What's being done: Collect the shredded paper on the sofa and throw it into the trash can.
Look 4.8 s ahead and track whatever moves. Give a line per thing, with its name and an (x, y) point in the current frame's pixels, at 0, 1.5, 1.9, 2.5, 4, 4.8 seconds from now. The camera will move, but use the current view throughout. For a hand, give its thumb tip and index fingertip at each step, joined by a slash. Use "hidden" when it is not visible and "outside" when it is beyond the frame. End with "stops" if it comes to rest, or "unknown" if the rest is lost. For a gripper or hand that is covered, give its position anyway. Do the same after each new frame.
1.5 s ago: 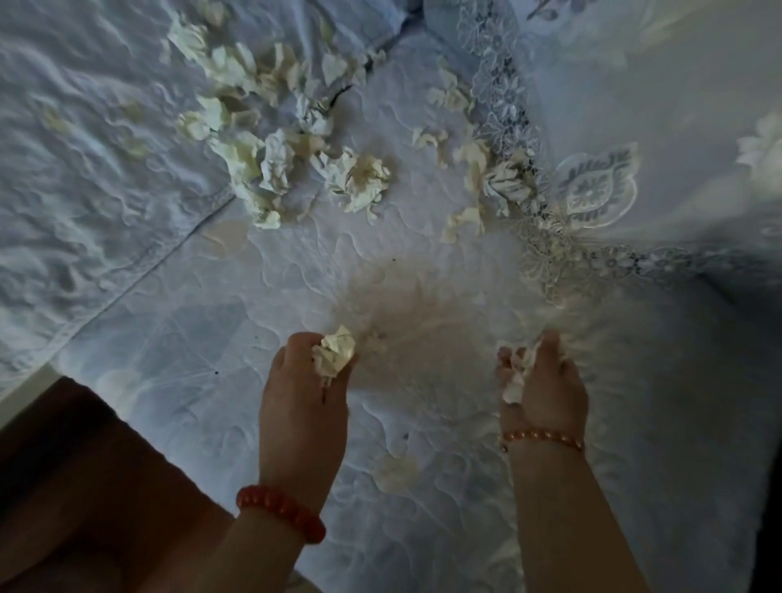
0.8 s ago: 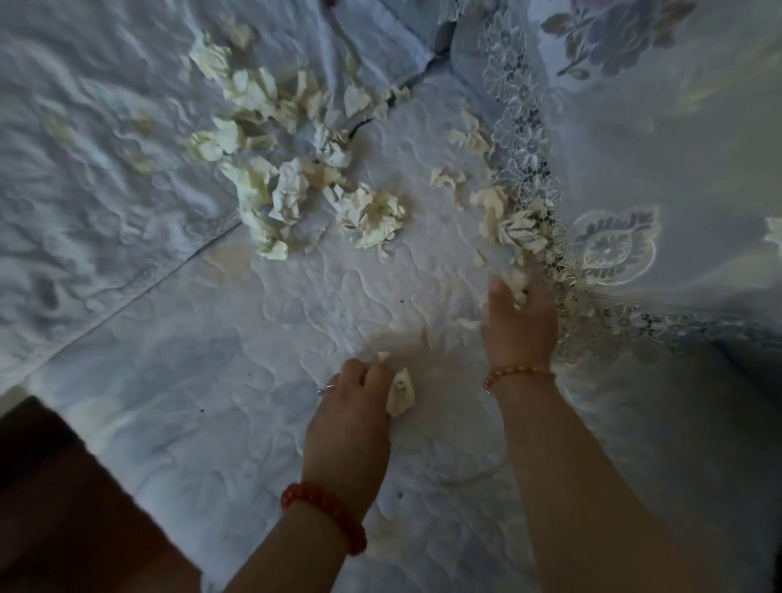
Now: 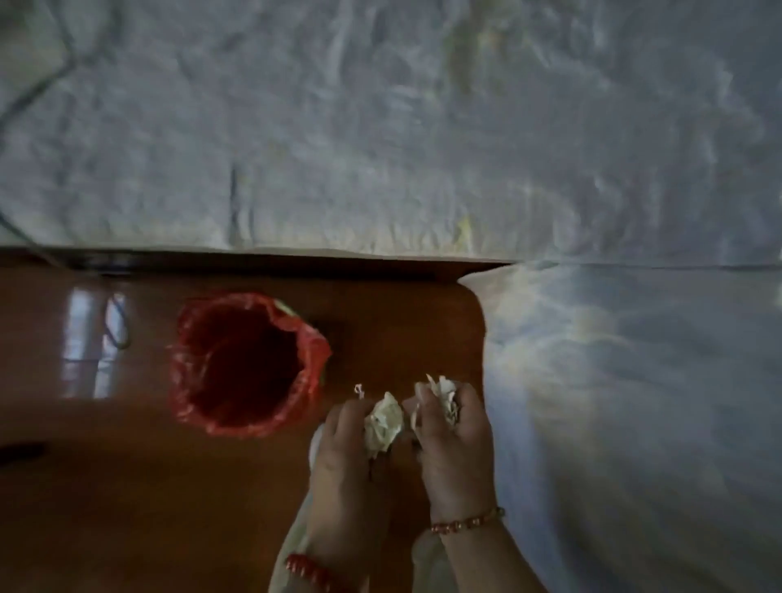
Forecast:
left hand: (394, 427)/(392, 403) (185, 367)/(178, 366) (375, 316)/(374, 314) outside outside outside

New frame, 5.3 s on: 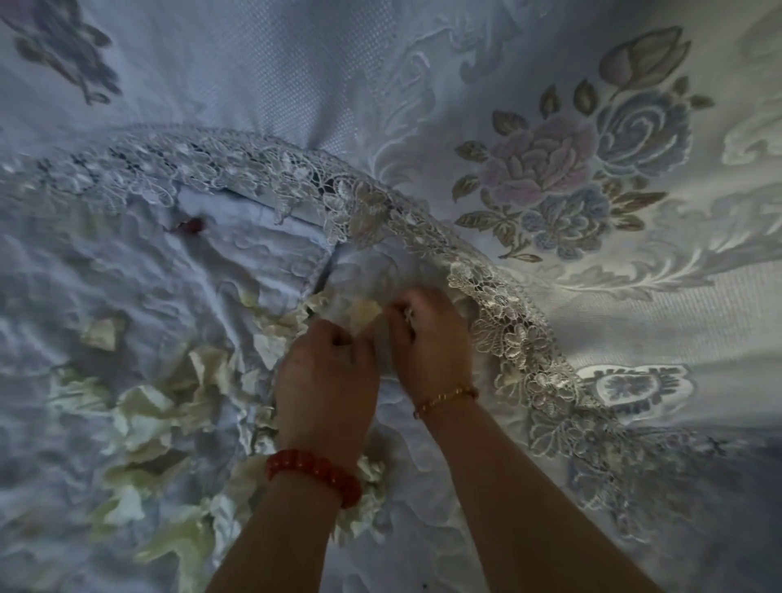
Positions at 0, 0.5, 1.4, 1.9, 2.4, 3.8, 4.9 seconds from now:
bunch of crumpled paper scraps: (409, 318) (555, 379) outside (562, 589) (621, 586) outside outside
bunch of cream paper scraps: (359, 318) (401, 341) outside (422, 588) (427, 517) outside outside
left hand: (364, 321)/(352, 344) (419, 332)/(399, 352) outside/(273, 555) (468, 584)/(435, 544) (453, 514)/(443, 532) outside outside
right hand: (390, 300)/(393, 304) (507, 350)/(527, 359) (378, 513)/(394, 533) (536, 466)/(528, 484) (543, 454)/(565, 456) (453, 556)/(464, 559) (357, 493)/(357, 488)

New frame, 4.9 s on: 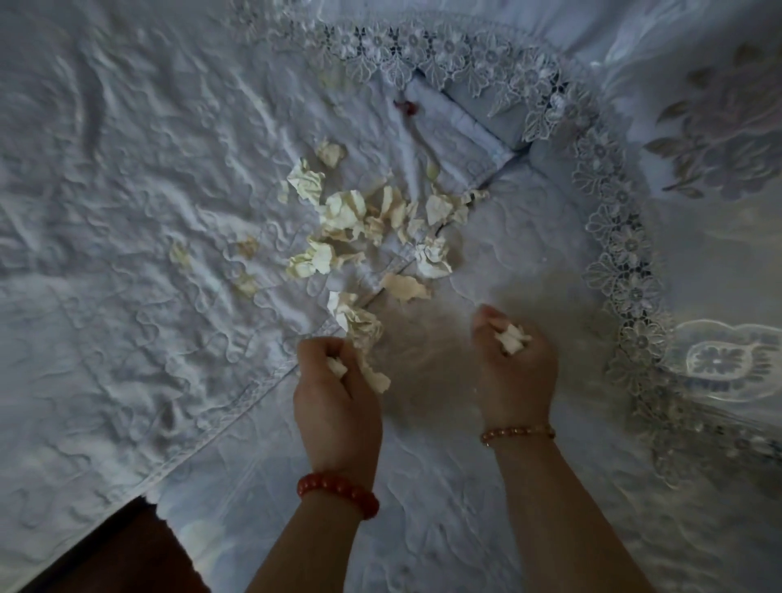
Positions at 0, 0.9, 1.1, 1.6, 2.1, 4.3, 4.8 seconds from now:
bunch of crumpled paper scraps: (512, 339) (442, 274) (412, 284) (361, 278) (449, 285) hidden hidden
bunch of cream paper scraps: (341, 364) (272, 299) (241, 271) (315, 269) (340, 314) outside hidden
left hand: (343, 342)/(346, 345) (293, 305)/(273, 269) (265, 263)/(237, 235) (330, 265)/(319, 223) (354, 317)/(338, 301) outside unknown
right hand: (478, 316)/(479, 312) (412, 267)/(421, 268) (377, 267)/(388, 277) (349, 276)/(356, 227) (438, 286)/(459, 257) unknown

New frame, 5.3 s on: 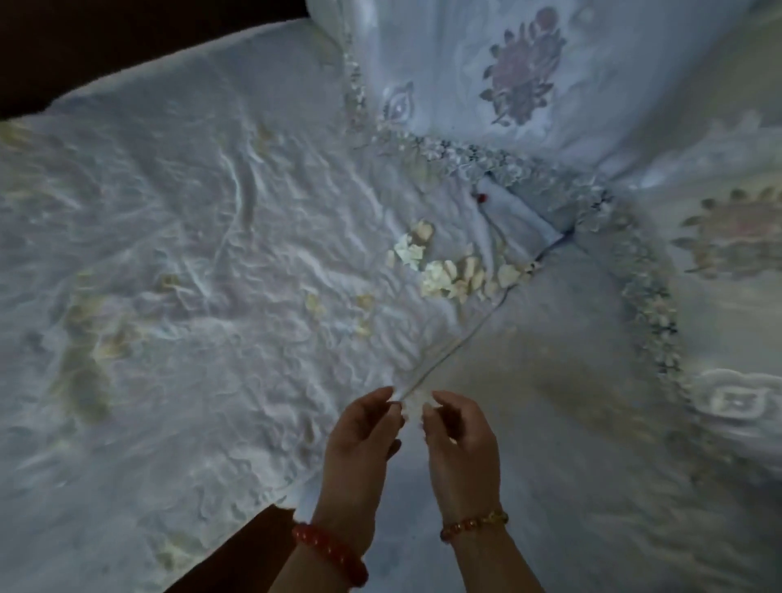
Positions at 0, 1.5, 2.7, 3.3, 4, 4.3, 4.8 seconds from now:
pale crumpled paper piece: (408, 252) (415, 254) (385, 285) (358, 298) (459, 320) (469, 301) (483, 272)
clump of torn cream paper: (441, 278) (452, 287) (448, 311) (527, 335) (581, 322) (610, 340) (594, 321)
left hand: (399, 411)/(400, 392) (427, 261)/(413, 236) (413, 283)/(394, 264) (355, 293)/(353, 280) (474, 316)/(471, 319) (533, 319)/(531, 314) (528, 288)/(521, 291)
right hand: (453, 394)/(425, 409) (443, 287)/(445, 287) (425, 303)/(432, 302) (511, 329)/(516, 313) (568, 309)/(570, 314) (599, 330)/(606, 324) (584, 315)/(587, 306)

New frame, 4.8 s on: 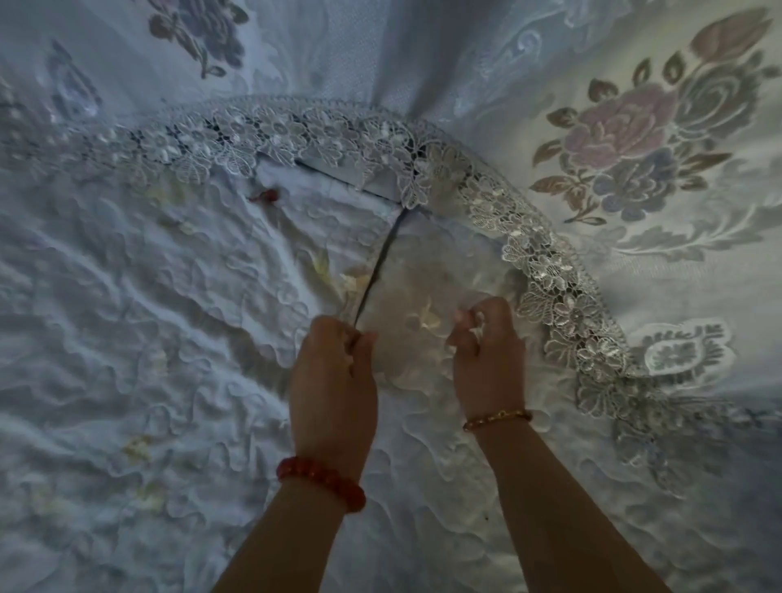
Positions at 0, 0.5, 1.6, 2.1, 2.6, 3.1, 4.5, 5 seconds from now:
pale crumpled paper piece: (303, 329) (310, 277) (218, 203) (165, 203) (185, 373) outside outside outside
clump of torn cream paper: (477, 328) (472, 319) hidden (299, 202) (286, 381) outside outside outside
small red wrapper: (268, 196) (268, 196) (264, 199) (292, 186) (272, 360) (325, 581) hidden outside
left hand: (369, 327)/(358, 340) (324, 260)/(323, 272) (191, 183)/(194, 178) (151, 190)/(150, 202) (174, 370)/(159, 380) outside unknown
right hand: (463, 320)/(462, 307) (453, 320)/(449, 311) (247, 195)/(260, 178) (281, 185)/(288, 192) (271, 362)/(245, 387) (315, 585)/(279, 586) outside outside

